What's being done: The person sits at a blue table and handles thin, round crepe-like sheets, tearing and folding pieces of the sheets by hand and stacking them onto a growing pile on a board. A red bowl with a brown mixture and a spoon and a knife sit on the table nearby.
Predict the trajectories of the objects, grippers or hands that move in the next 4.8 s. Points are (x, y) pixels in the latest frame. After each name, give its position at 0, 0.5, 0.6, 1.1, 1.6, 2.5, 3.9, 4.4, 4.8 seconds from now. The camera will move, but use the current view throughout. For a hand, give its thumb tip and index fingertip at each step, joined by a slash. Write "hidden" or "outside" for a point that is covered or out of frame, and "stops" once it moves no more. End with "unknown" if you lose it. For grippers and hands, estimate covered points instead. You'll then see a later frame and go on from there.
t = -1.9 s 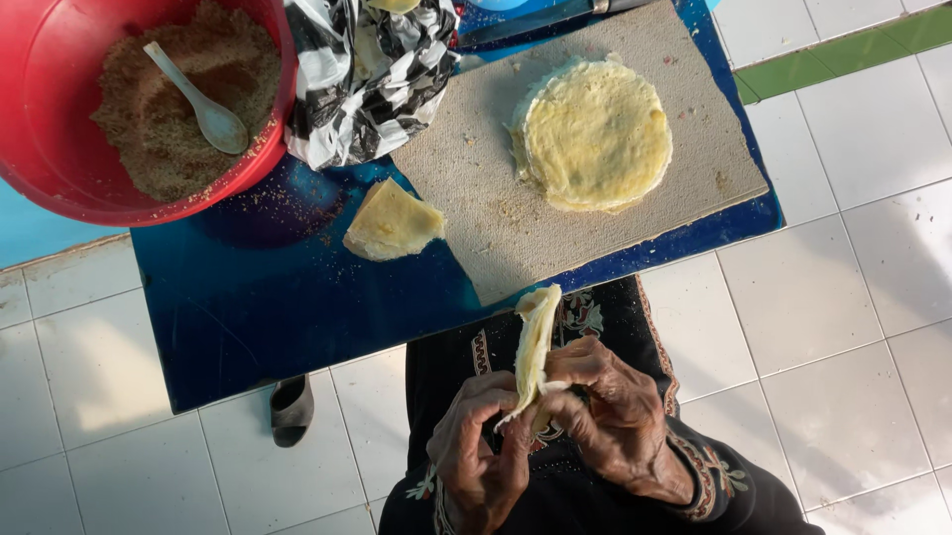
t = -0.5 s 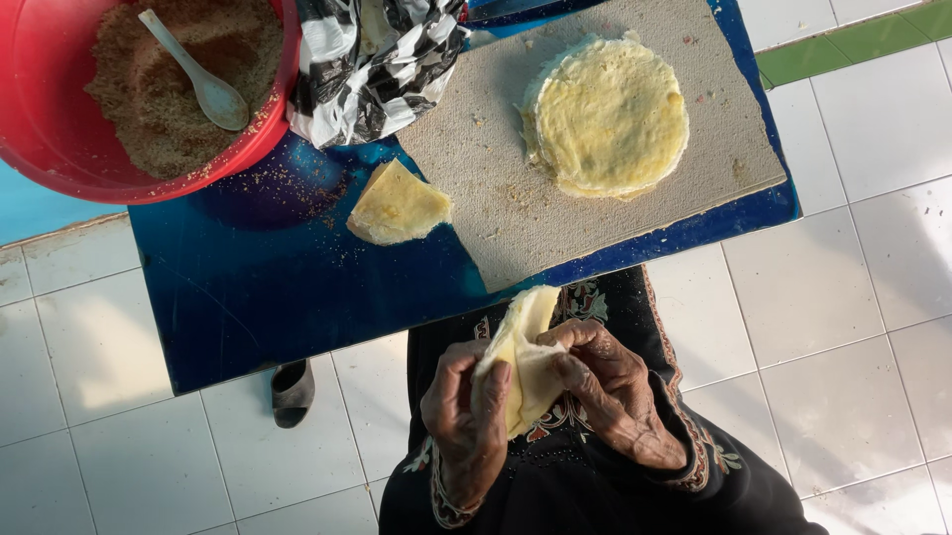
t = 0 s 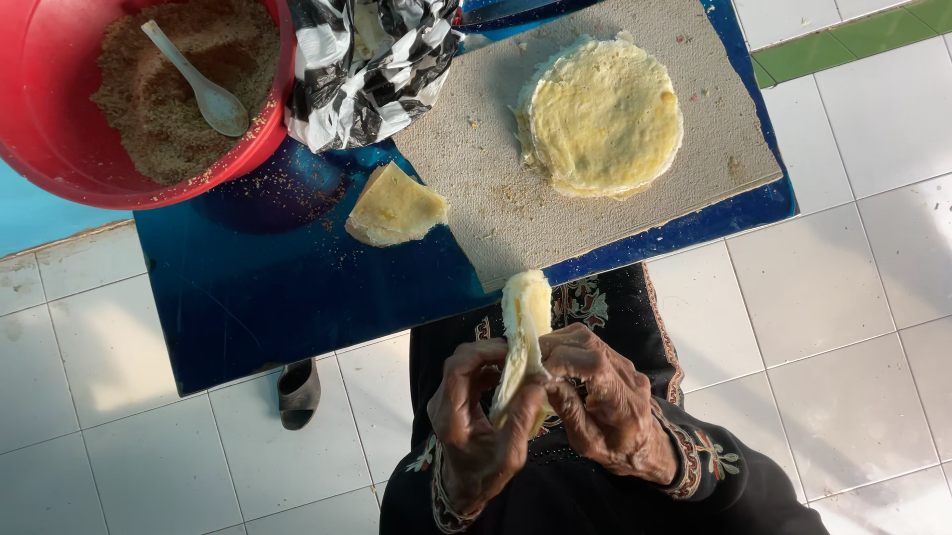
small stack of round yellow crepe sheets: (522, 342) (513, 325) (508, 329) (517, 325) (496, 351) (479, 350) (451, 389) (457, 391) (469, 395)
thin round crepe sheet: hidden hidden hidden (547, 353) (534, 362) (527, 346) (599, 94) (598, 104) (604, 122)
left hand: (535, 384)/(507, 356) (518, 387)/(501, 371) (522, 385)/(494, 360) (531, 387)/(511, 367) (481, 361)/(479, 346) (464, 373)/(459, 358) (413, 370)/(418, 362) (431, 371)/(434, 363) (439, 387)/(447, 375)
right hand: (547, 387)/(552, 366) (538, 381)/(543, 352) (541, 372)/(543, 354) (547, 389)/(545, 345) (556, 360)/(541, 342) (546, 360)/(525, 335) (648, 102)/(638, 80) (586, 173)/(573, 132) (577, 282)/(568, 220)

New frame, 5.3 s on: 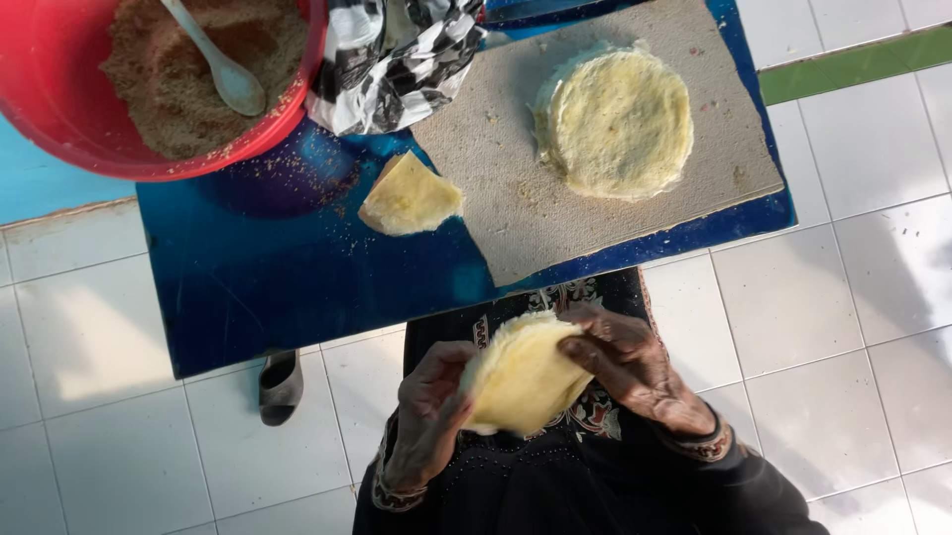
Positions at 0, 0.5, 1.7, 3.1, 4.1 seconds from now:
small stack of round yellow crepe sheets: (524, 373) (546, 364) (521, 362) (525, 366) (510, 361)
left hand: (470, 390)/(479, 359) (507, 371)/(514, 365) (524, 371)/(511, 362) (525, 381)/(512, 367) (500, 368)/(494, 358)
right hand: (568, 349)/(552, 329) (566, 322)/(578, 288) (547, 390)/(535, 373) (555, 372)/(541, 366) (543, 371)/(531, 363)

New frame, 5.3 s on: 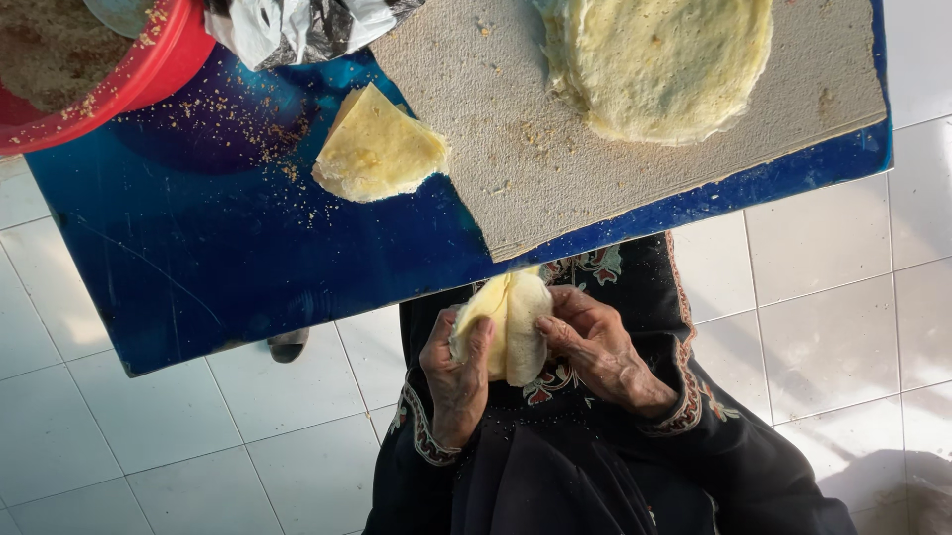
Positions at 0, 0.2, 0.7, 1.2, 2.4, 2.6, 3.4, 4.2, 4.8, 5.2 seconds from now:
small stack of round yellow crepe sheets: (486, 321) (493, 323) (476, 332) (478, 326) (500, 301) (501, 303) (502, 300) (549, 304) (561, 283) (573, 286)
thin round crepe sheet: (527, 327) (527, 330) (532, 329) (557, 317) outside outside (664, 41) stops
left hand: (487, 317)/(484, 312) (496, 333)/(491, 330) (456, 317)/(464, 306) (437, 302)/(449, 289) (454, 272)/(463, 265) (452, 272)/(467, 268) (454, 266)/(477, 268) (545, 295)/(536, 271) (538, 281)/(549, 276) (561, 292)/(574, 287)
right hand: (548, 325)/(532, 311) (537, 325)/(526, 313) (565, 309)/(549, 299) (615, 300)/(599, 290) outside (657, 58)/(647, 34) (643, 321)/(635, 316) (597, 253)/(567, 256) (627, 247)/(638, 214) (584, 293)/(584, 271)

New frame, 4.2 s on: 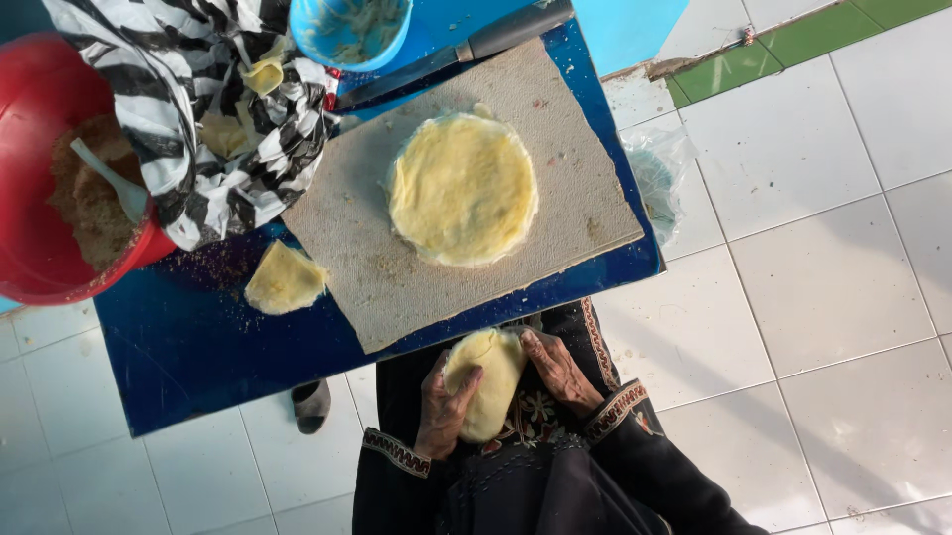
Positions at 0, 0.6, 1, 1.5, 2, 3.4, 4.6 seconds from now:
left hand: (480, 372)/(475, 351) (467, 360)/(479, 356) (477, 371)/(491, 366) (475, 381)/(485, 357) (495, 390)/(486, 358) (496, 395)/(491, 368) (491, 394)/(488, 371)
right hand: (521, 335)/(506, 337) (531, 330)/(542, 302) (503, 371)/(507, 351) (489, 405)/(498, 375) (510, 388)/(504, 384) (513, 398)/(510, 389) (524, 386)/(524, 377)

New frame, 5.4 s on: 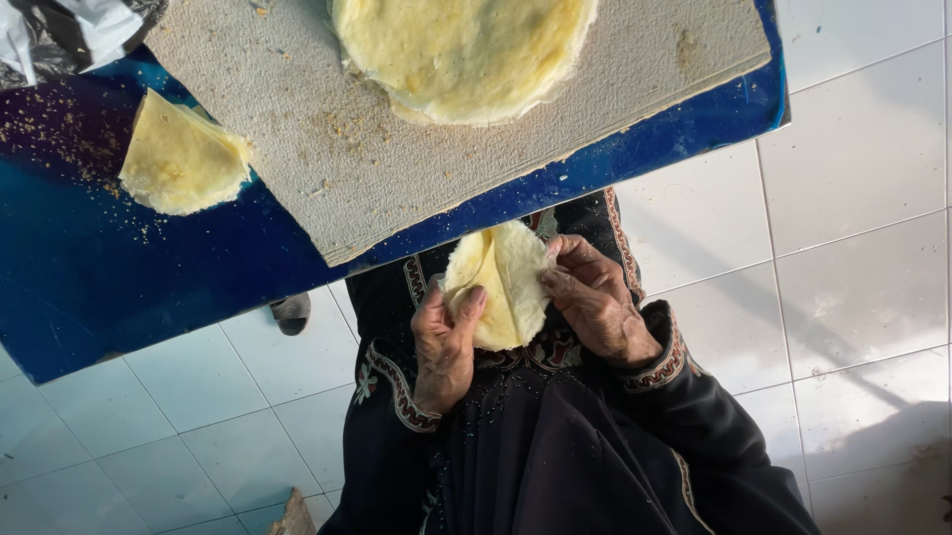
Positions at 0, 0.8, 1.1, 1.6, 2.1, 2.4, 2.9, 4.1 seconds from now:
small stack of round yellow crepe sheets: (479, 291) (473, 291) (499, 308) (464, 300) (436, 305) (425, 309) (425, 320) (311, 204)
thin pale crepe sheet: (522, 276) (530, 289) (536, 296) (528, 292) (530, 287) (531, 283) (548, 302) (588, 319)
left hand: (477, 295)/(478, 280) (460, 309)/(457, 282) (494, 327)/(493, 316) (476, 302)/(477, 288) (424, 324)/(411, 306) (418, 340)/(416, 328) (407, 342)/(388, 322) (251, 235)/(140, 203)
right hand: (550, 276)/(545, 253) (553, 273)/(543, 260) (544, 269)/(532, 249) (555, 268)/(538, 262) (575, 257)/(559, 252) (586, 254)/(574, 251) (611, 261)/(600, 257) (620, 275)/(602, 285)

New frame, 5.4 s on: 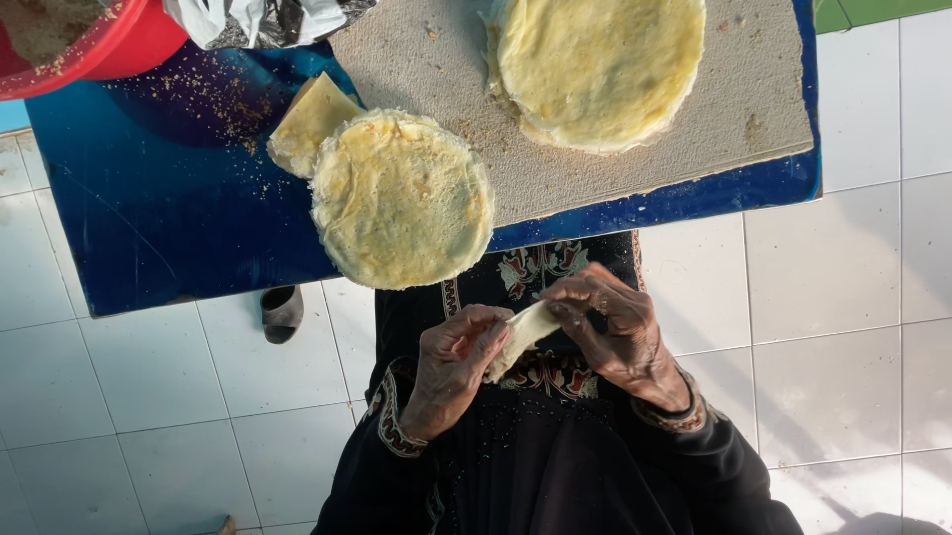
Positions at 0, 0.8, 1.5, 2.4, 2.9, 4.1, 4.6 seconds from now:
thin pale crepe sheet: (522, 334) (511, 291) (512, 299) (508, 293) (510, 290) (516, 298) (516, 298)
left hand: (504, 331)/(513, 320) (522, 330)/(517, 320) (500, 304)/(500, 300) (518, 316)/(507, 307) (509, 315)/(506, 302) (516, 318)/(502, 301) (505, 314)/(499, 305)
right hand: (552, 302)/(547, 287) (535, 319)/(533, 306) (543, 301)/(528, 295) (538, 315)/(532, 306) (527, 317)/(526, 295) (537, 305)/(529, 296) (543, 310)/(535, 290)

